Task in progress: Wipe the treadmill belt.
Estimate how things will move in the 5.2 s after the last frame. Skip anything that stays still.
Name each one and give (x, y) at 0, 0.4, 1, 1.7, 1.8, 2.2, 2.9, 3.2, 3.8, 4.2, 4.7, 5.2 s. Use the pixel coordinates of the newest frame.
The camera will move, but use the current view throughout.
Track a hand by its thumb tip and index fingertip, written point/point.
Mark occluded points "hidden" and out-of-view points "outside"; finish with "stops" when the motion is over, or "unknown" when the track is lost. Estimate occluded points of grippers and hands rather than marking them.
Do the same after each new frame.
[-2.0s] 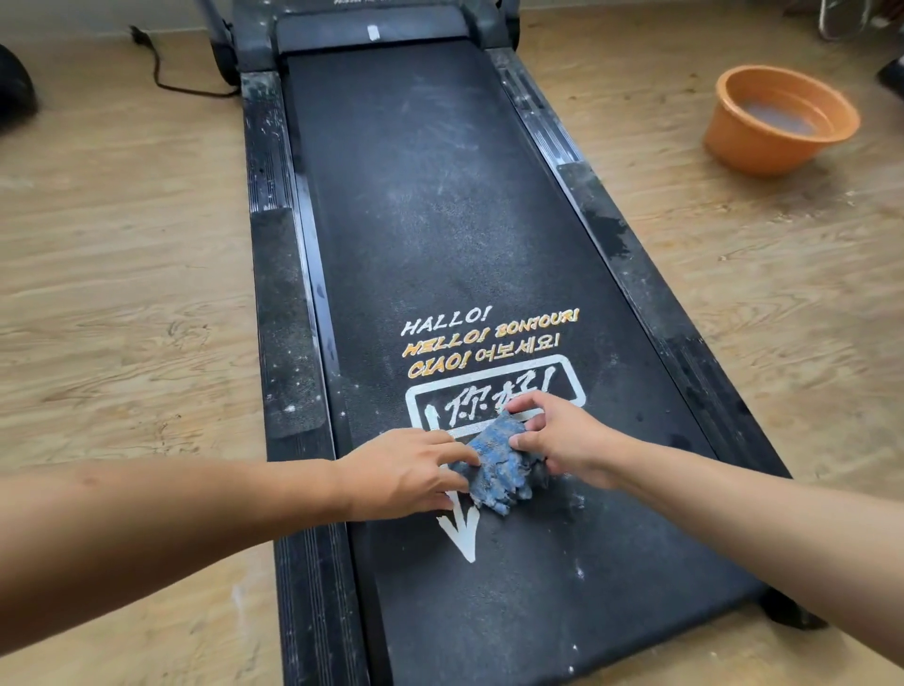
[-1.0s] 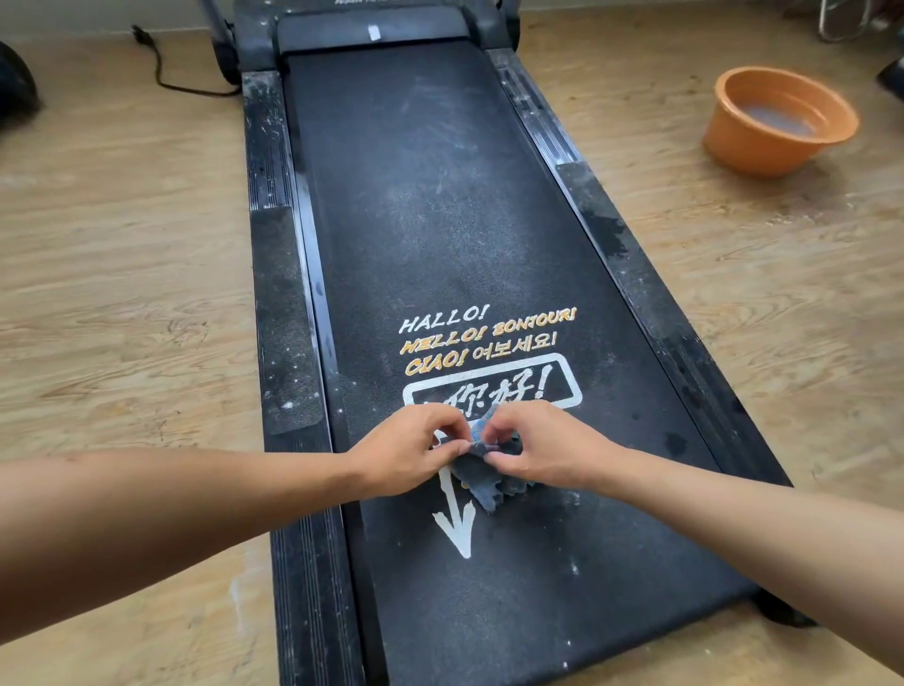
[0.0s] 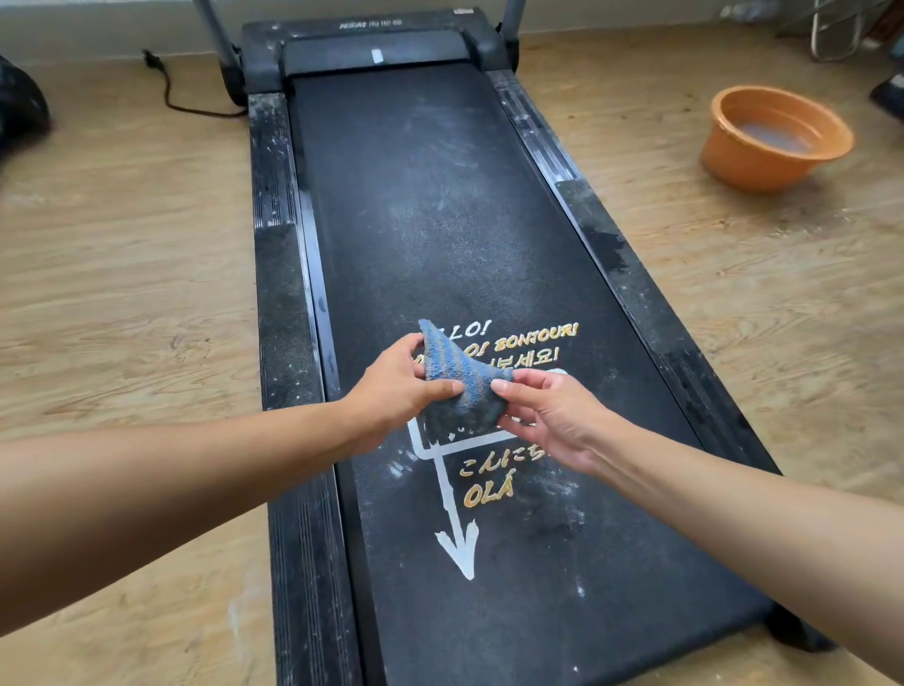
blue cleaning cloth: (463, 386) (477, 395) (450, 395) (381, 394) (374, 371) (429, 571) (427, 568) (382, 433) (444, 533) (442, 435) (435, 372) (509, 539)
left hand: (460, 389)/(446, 349) (456, 403)/(453, 385) (411, 383)/(411, 378) (312, 366)/(302, 324) (309, 366)/(305, 325) (307, 368)/(304, 327) (308, 358)/(303, 330) (311, 359)/(300, 331) (312, 359)/(300, 333) (315, 366)/(298, 330) (319, 371)/(300, 331) (319, 373)/(301, 331)
right hand: (492, 387)/(492, 381) (499, 393)/(505, 374) (451, 391)/(470, 384) (331, 426)/(371, 376) (330, 398)/(362, 354) (404, 576)/(413, 564) (380, 582)/(403, 536) (339, 470)/(370, 414) (387, 573)/(431, 505) (383, 488)/(429, 414) (382, 402)/(428, 348) (450, 602)/(493, 517)

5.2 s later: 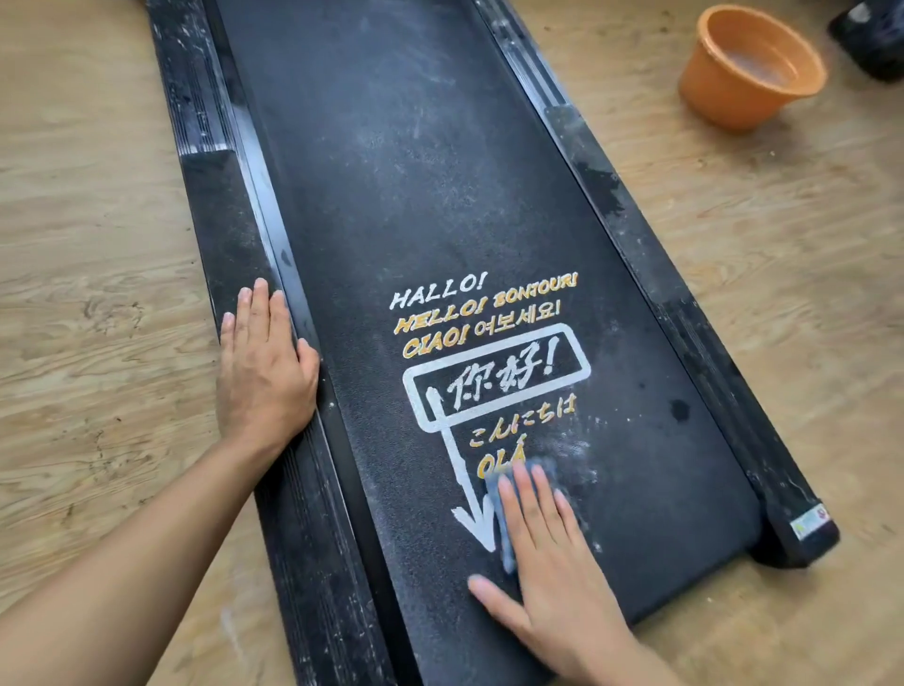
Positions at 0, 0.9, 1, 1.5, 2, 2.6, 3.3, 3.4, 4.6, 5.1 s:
blue cleaning cloth: (527, 506) (550, 446) (579, 493) (582, 497) (514, 319) (558, 301) (599, 296) (587, 270) (637, 439) (658, 418)
left hand: (294, 342)/(266, 292) (296, 342)/(267, 295) (297, 342)/(268, 295) (298, 343)/(267, 296) (310, 345)/(273, 302) (343, 345)/(315, 304) stops
right hand: (474, 577)/(506, 485) (504, 510)/(531, 422) (531, 558)/(555, 467) (533, 558)/(560, 472) (470, 354)/(501, 293) (509, 332)/(545, 277) (564, 339)/(577, 278) (553, 310)/(569, 253) (606, 512)/(612, 420) (646, 469)/(642, 395)

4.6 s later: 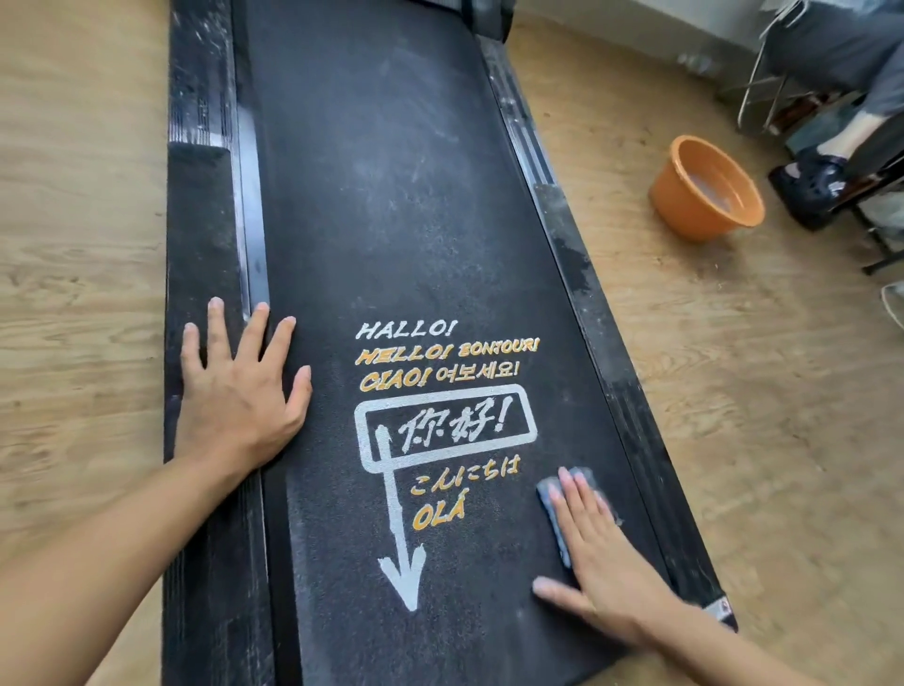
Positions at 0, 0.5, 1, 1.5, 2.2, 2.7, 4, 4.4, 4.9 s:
blue cleaning cloth: (572, 509) (594, 492) (580, 430) (556, 322) (374, 292) (487, 308) hidden (508, 376) (528, 395)
left hand: (300, 370)/(278, 321) (295, 369)/(278, 322) (293, 368)/(280, 322) (295, 367)/(277, 322) (242, 359)/(246, 320) (268, 369)/(271, 328) (204, 377)/(219, 324) (204, 376)/(219, 321) (197, 380)/(220, 323)
right hand: (532, 581)/(551, 486) (576, 541)/(583, 467) (603, 422)/(596, 416) (538, 326)/(561, 304) (333, 323)/(328, 275) (430, 301)/(472, 276) (429, 401)/(423, 347) (447, 367)/(497, 345) (479, 415)/(502, 364)

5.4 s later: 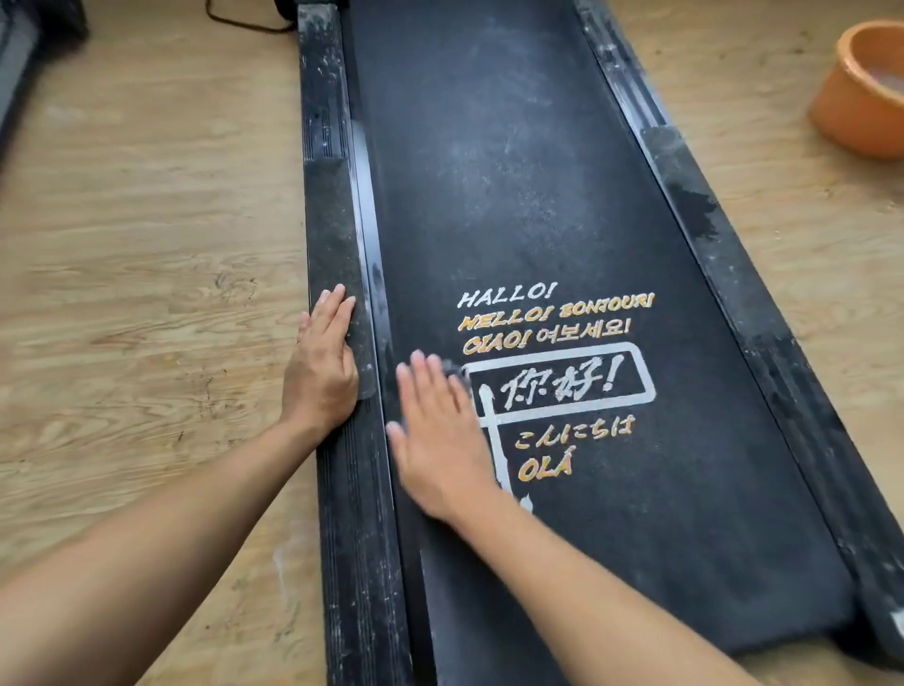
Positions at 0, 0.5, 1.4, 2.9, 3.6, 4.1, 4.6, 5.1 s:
blue cleaning cloth: (441, 385) (712, 380) (696, 400) (742, 444) (500, 472) (669, 527) (469, 670) (473, 612)
left hand: (337, 347)/(348, 300) (336, 346)/(347, 302) (334, 347)/(345, 301) (331, 346)/(341, 301) (334, 346)/(345, 302) (336, 347)/(345, 301) (381, 367)/(350, 328) (381, 362)/(351, 326)
right hand: (398, 418)/(415, 363) (664, 371)/(717, 350) (624, 391)/(690, 363) (680, 448)/(722, 403) (457, 515)/(481, 437) (599, 519)/(666, 479) outside/(440, 628) (405, 670)/(445, 569)

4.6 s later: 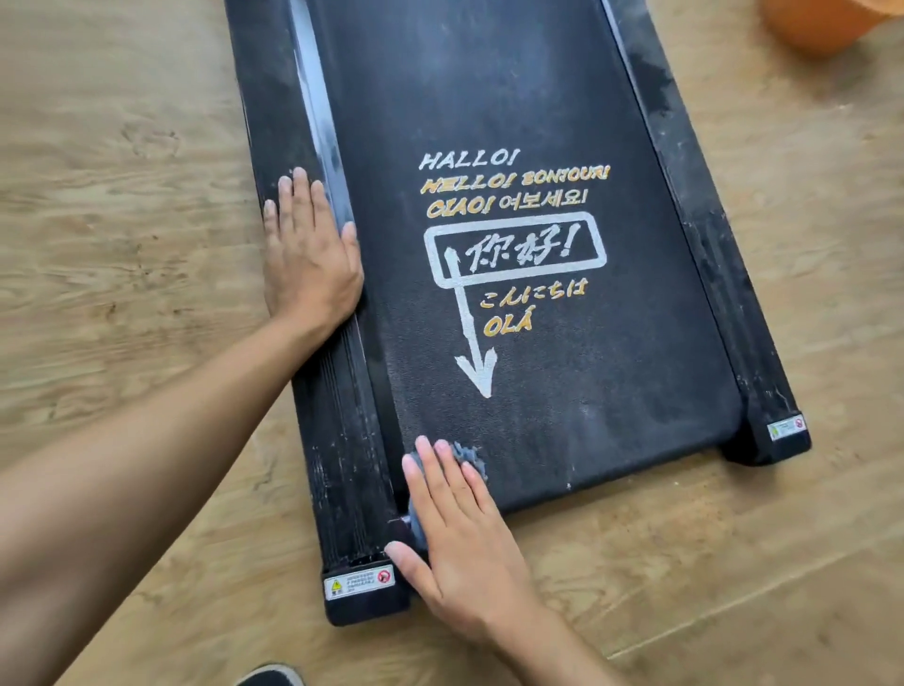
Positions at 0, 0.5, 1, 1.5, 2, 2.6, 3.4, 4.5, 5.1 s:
blue cleaning cloth: (444, 488) (446, 443) (469, 384) (523, 381) (563, 365) (645, 421) (622, 349) (433, 425) (662, 418)
right hand: (394, 541)/(416, 460) (387, 490)/(418, 413) (403, 423)/(445, 348) (462, 411)/(507, 345) (508, 395)/(548, 329) (590, 441)/(629, 380) (563, 345)/(616, 308) (389, 468)/(407, 392) (608, 412)/(654, 375)

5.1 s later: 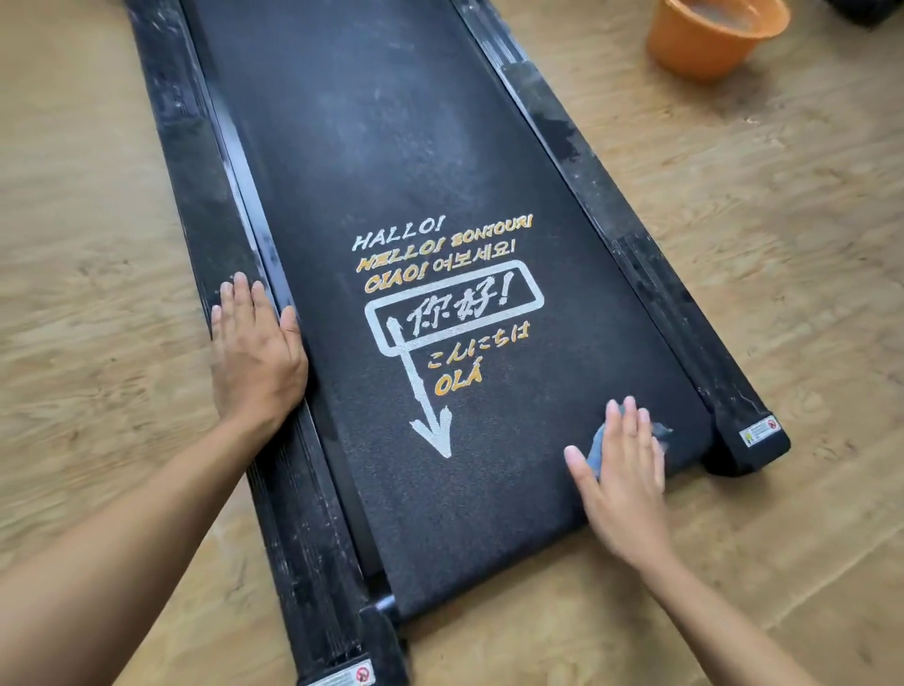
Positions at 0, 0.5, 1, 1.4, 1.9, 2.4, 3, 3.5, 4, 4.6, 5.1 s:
blue cleaning cloth: (626, 447) (447, 542) (447, 477) outside (280, 275) (214, 85) outside (187, 11) (242, 145) (265, 221) (263, 228)
left hand: (283, 311)/(248, 288) (291, 315)/(255, 293) (276, 326)/(245, 273) (216, 14)/outside (231, 187)/(196, 136) (214, 116)/(190, 102) (224, 144)/(208, 121) (220, 136)/(198, 106) (211, 133)/(196, 105) (209, 130)/(193, 103) (224, 214)/(208, 186)
right hand: (569, 451)/(613, 403) (363, 588)/(361, 546) (447, 481)/(444, 482) unknown

